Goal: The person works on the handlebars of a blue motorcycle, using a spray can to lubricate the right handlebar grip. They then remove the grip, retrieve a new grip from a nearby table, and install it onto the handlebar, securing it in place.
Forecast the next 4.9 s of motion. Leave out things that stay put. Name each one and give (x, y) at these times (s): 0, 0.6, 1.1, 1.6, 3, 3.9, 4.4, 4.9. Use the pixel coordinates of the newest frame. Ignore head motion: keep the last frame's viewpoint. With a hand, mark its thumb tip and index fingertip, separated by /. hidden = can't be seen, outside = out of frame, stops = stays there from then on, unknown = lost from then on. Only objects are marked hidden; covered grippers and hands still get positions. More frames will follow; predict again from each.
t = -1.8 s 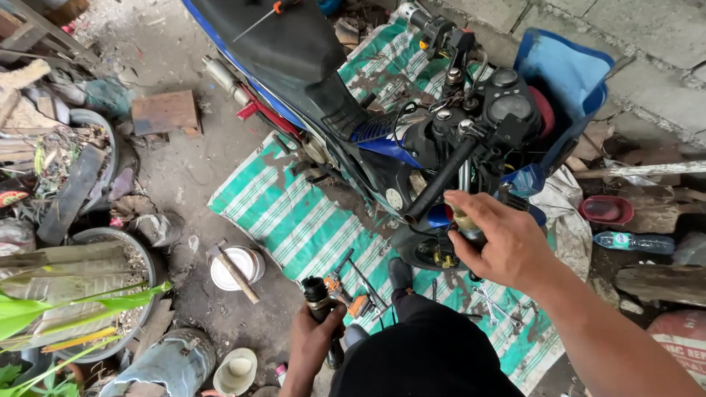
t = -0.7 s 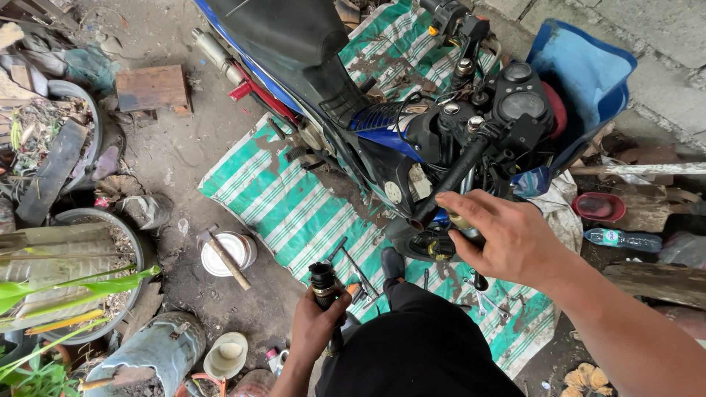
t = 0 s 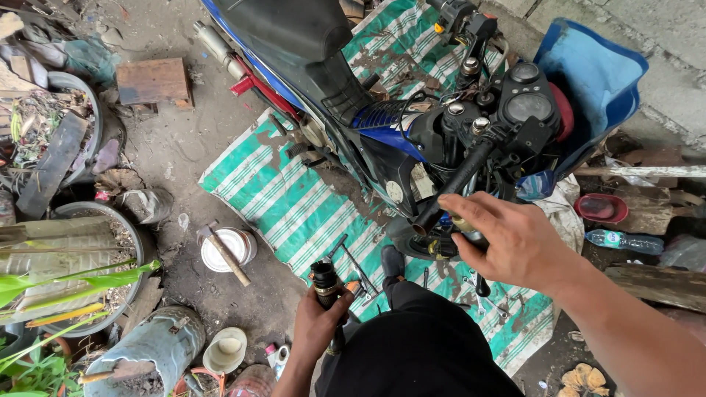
black throttle grip tube: (329, 297) (328, 297) (329, 296) (326, 300) (357, 297) (338, 182) (316, 133) (328, 156)
small lubricant bottle with nozzle: (469, 229) (483, 221) (488, 211) (547, 218) (452, 349) (405, 293) (390, 272) (384, 266)
left hand: (351, 294)/(344, 291) (349, 294)/(343, 289) (350, 293)/(342, 288) (352, 300)/(349, 292) (371, 300)/(365, 287) (347, 200)/(342, 197) (313, 155)/(305, 151) (324, 181)/(322, 173)
right hand: (454, 236)/(442, 197) (465, 227)/(452, 188) (472, 217)/(462, 182) (517, 238)/(568, 165) (433, 354)/(432, 320) (383, 285)/(406, 288) (374, 260)/(424, 261) (376, 251)/(422, 252)

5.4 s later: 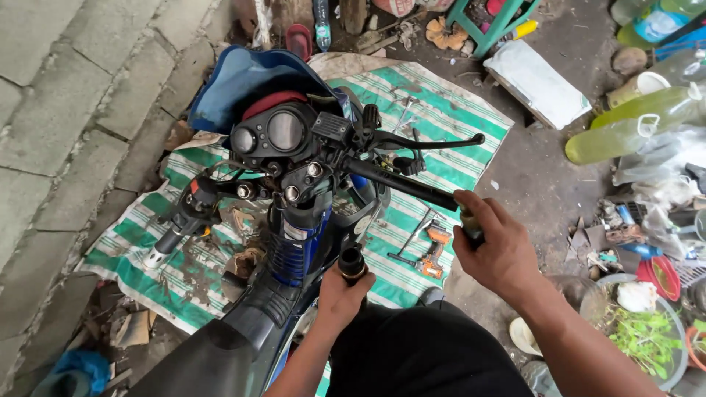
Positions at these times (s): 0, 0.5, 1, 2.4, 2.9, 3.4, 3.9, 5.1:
black throttle grip tube: (352, 267) (347, 269) (351, 284) (302, 280) (297, 285) (293, 284) (292, 282) (295, 291)
small lubricant bottle with nozzle: (471, 224) (472, 226) (480, 260) (336, 265) (332, 270) (330, 272) (328, 268) (331, 276)
left hand: (372, 276)/(368, 273) (365, 282)/(356, 280) (379, 293)/(367, 291) (338, 287)/(327, 263) (333, 292)/(321, 269) (332, 291)/(318, 275) (329, 288)/(314, 274) (333, 294)/(324, 268)
right hand: (459, 227)/(457, 193) (460, 228)/(462, 194) (470, 275)/(498, 224) (405, 258)/(454, 212) (389, 236)/(433, 192) (377, 231)/(420, 182) (363, 227)/(402, 178) (401, 243)/(450, 199)

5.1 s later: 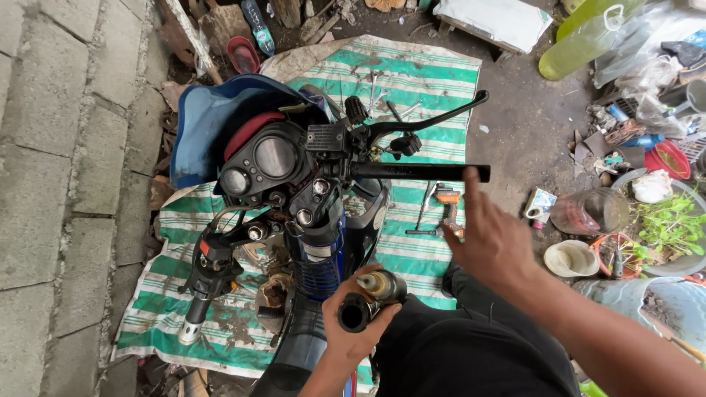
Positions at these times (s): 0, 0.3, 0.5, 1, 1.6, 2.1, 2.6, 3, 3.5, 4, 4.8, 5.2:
black throttle grip tube: (355, 314) (362, 311) (355, 313) (356, 311) (353, 316) (344, 316) (339, 320) (350, 322) (364, 329) (378, 330) (356, 332) (364, 330)
small lubricant bottle with nozzle: (385, 287) (392, 284) (385, 286) (387, 282) (384, 285) (376, 286) (370, 289) (379, 289) (394, 294) (407, 294) (385, 297) (394, 296)
left hand: (394, 304)/(375, 281) (402, 302)/(382, 289) (394, 303)/(374, 288) (398, 300)/(378, 282) (392, 305)/(374, 286) (387, 304)/(364, 293) (381, 306)/(360, 294) (390, 309)/(371, 292) (404, 312)/(386, 295) (421, 307)/(398, 293) (402, 311)/(373, 280) (409, 310)/(386, 287)
right hand: (438, 226)/(473, 163) (382, 225)/(397, 158) (431, 218)/(457, 158) (382, 218)/(399, 155) (450, 224)/(472, 176) (486, 224)/(469, 182) (437, 271)/(443, 208) (475, 183)/(471, 175) (439, 177)/(396, 175) (470, 240)/(494, 195) (395, 210)/(437, 177) (398, 155)/(420, 159)

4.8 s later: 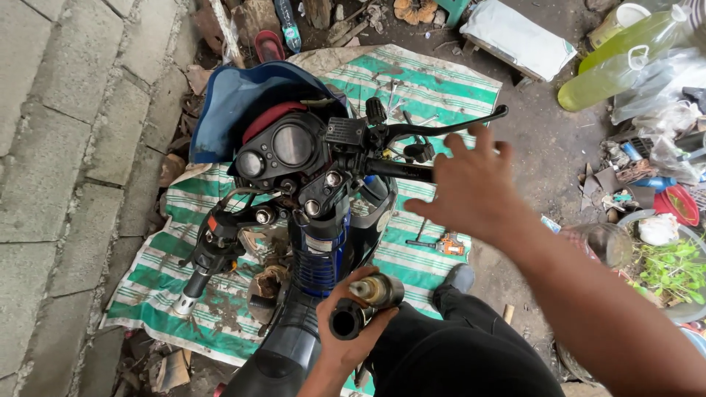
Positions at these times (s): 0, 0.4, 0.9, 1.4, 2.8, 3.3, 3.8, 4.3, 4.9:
black throttle grip tube: (346, 321) (355, 320) (362, 322) (367, 324) (381, 325) (380, 331) (383, 326) (373, 327) (378, 323)
small lubricant bottle with nozzle: (379, 291) (388, 290) (394, 291) (400, 294) (413, 297) (410, 299) (412, 296) (404, 297) (411, 296)
left hand: (394, 307)/(370, 273) (401, 307)/(381, 281) (404, 308)/(385, 293) (411, 309)/(391, 299) (423, 311)/(404, 298) (422, 315)/(400, 308) (422, 313)/(403, 304) (413, 313)/(394, 302) (419, 312)/(400, 302)
right hand: (400, 207)/(445, 181) (411, 150)/(431, 161) (444, 149)/(451, 155) (446, 233)/(460, 171) (431, 118)/(428, 168) (410, 151)/(419, 158) (404, 132)/(410, 195) (530, 196)/(522, 151) (410, 208)/(399, 171)

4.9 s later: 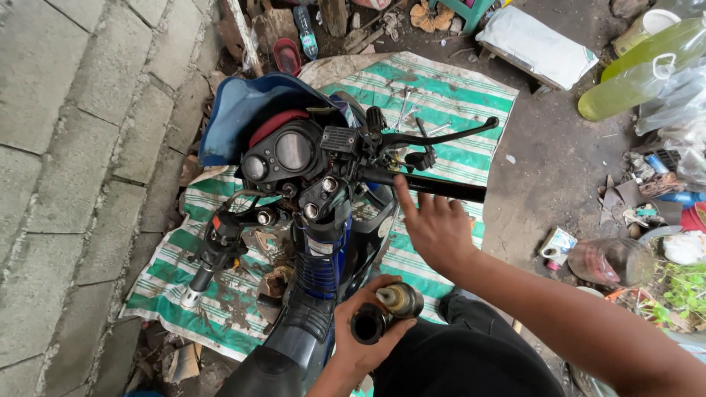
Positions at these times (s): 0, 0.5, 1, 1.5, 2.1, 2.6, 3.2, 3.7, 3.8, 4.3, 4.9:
black throttle grip tube: (368, 324) (357, 325) (335, 325) (349, 328) (353, 326) (346, 342) (343, 339) (336, 334) (343, 335) (344, 338) (349, 340)
small lubricant bottle with nozzle: (402, 300) (390, 301) (367, 298) (383, 300) (387, 298) (374, 311) (374, 308) (369, 302) (374, 303) (376, 307) (381, 310)
left hand: (409, 316)/(391, 306) (396, 316)/(380, 305) (377, 313)/(359, 298) (390, 316)/(374, 304) (396, 314)/(379, 297) (389, 324)/(367, 294) (387, 321)/(369, 307) (378, 316)/(360, 298) (384, 316)/(365, 299) (384, 321)/(366, 307) (390, 326)/(373, 311)
right hand: (410, 214)/(400, 177) (417, 236)/(449, 175) (431, 240)/(462, 186) (415, 203)/(384, 181) (457, 147)/(440, 195) (382, 146)/(391, 159) (368, 146)/(386, 163) (396, 206)/(452, 200) (362, 191)/(421, 192) (439, 236)/(477, 177) (477, 269)/(507, 210)

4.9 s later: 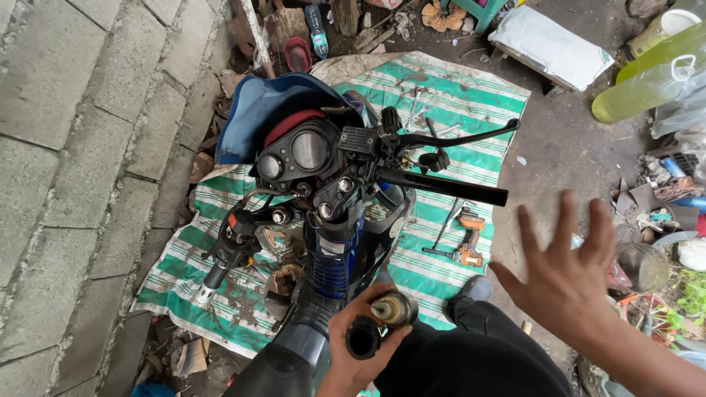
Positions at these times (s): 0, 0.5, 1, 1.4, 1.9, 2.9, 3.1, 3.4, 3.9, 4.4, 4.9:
black throttle grip tube: (363, 339) (367, 335) (368, 340) (368, 339) (375, 332) (587, 267) (689, 259) outside outside outside outside
small lubricant bottle with nozzle: (395, 309) (400, 306) (399, 310) (401, 311) (408, 307) (606, 243) outside outside outside outside hidden
left hand: (404, 325)/(388, 310) (408, 321)/(391, 304) (411, 327)/(393, 310) (409, 326)/(392, 311) (416, 321)/(399, 312) (595, 260)/(595, 250) (676, 241)/(692, 241) outside (695, 183)/outside outside (672, 6)/outside
right hand: (492, 270)/(525, 210) (418, 134)/(430, 175) (457, 149)/(467, 225) (483, 261)/(505, 188) (420, 222)/(421, 182) outside outside outside outside outside outside

